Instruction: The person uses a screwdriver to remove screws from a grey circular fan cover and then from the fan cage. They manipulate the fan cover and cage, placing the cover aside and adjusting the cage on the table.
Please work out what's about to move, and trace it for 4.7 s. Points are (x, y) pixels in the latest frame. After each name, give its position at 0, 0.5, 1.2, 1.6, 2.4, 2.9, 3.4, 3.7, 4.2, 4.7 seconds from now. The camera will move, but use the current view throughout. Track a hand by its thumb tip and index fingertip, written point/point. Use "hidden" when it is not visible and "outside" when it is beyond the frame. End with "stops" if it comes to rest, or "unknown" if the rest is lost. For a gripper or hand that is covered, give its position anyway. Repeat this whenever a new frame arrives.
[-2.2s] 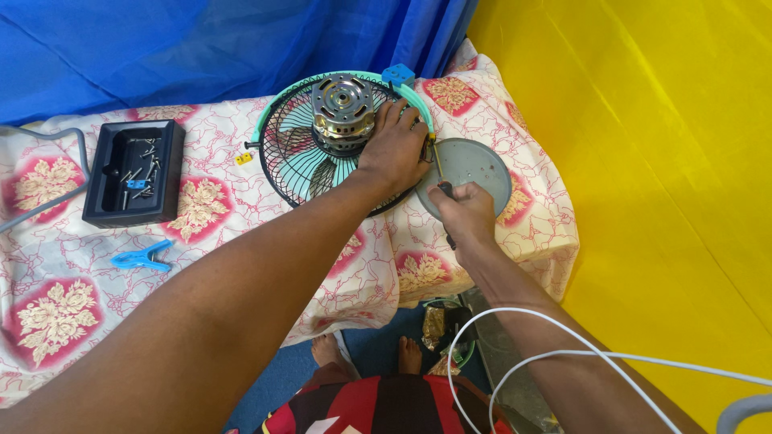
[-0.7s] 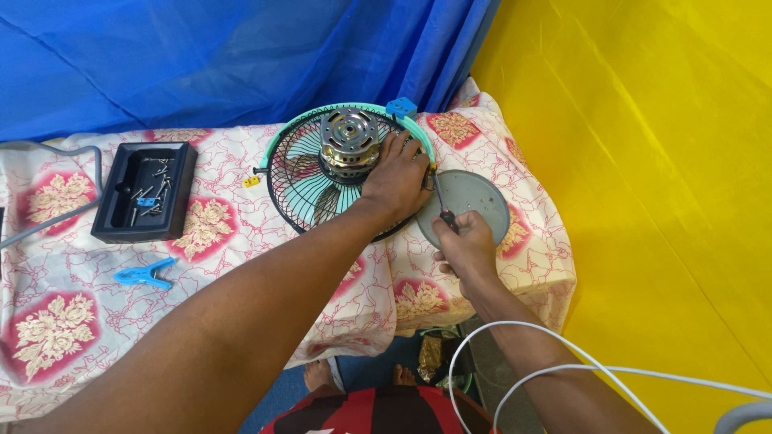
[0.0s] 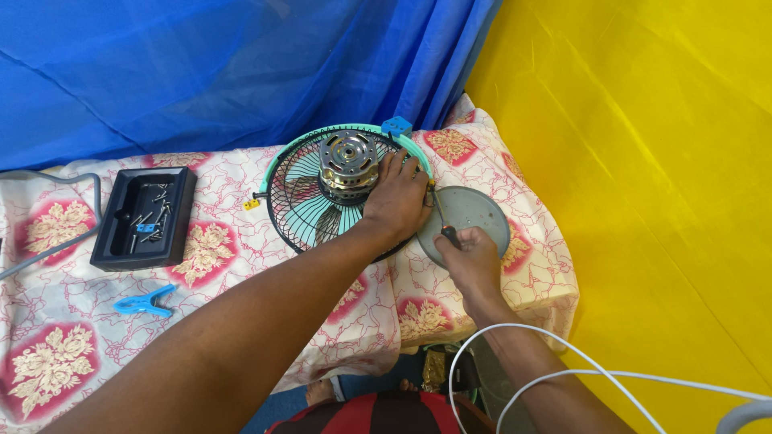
right hand: (436, 232)/(443, 241) (439, 230)/(438, 247) (440, 231)/(438, 245) (440, 226)/(435, 246) (435, 229)/(437, 245) (444, 227)/(437, 247) (439, 225)/(434, 248) (438, 232)/(434, 248) (448, 225)/(440, 245) (449, 220)/(450, 245)

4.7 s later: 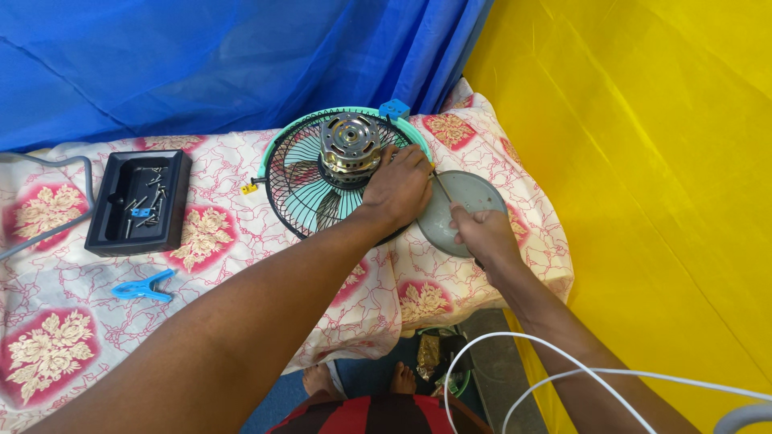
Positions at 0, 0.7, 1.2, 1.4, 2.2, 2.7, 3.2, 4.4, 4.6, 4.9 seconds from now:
screwdriver with black and red handle: (455, 209) (459, 210) (462, 208) (461, 207) (462, 208) (455, 216) (454, 213) (461, 217) (478, 221) (474, 182)
right hand: (452, 207)/(453, 231) (456, 196)/(456, 222) (457, 201)/(461, 224) (463, 199)/(456, 223) (453, 206)/(466, 223) (457, 208)/(451, 230) (451, 205)/(450, 226) (444, 225)/(460, 226) (448, 225)/(465, 230) (454, 168)/(446, 183)

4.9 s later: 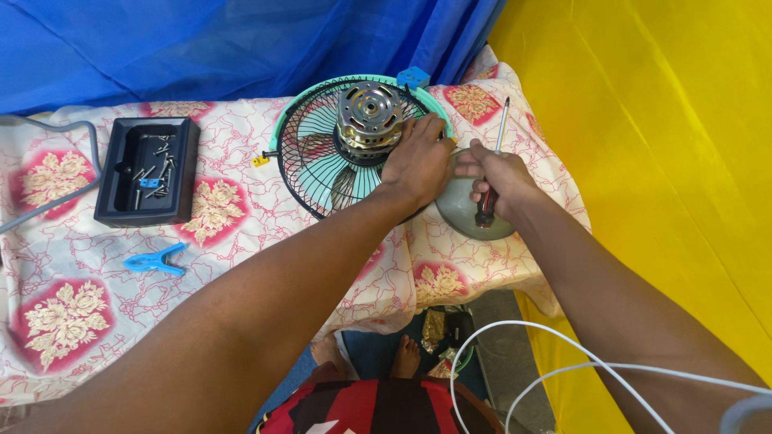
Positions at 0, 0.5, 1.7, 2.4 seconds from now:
screwdriver with black and red handle: (496, 162) (485, 149) (487, 146) (477, 140)
left hand: (444, 163)/(447, 153) (445, 163)/(445, 142) (448, 164)/(448, 145) (439, 149)/(449, 130)
right hand: (475, 145)/(465, 161) (454, 146)/(454, 151) (454, 153)/(465, 155) (451, 140)/(451, 145)

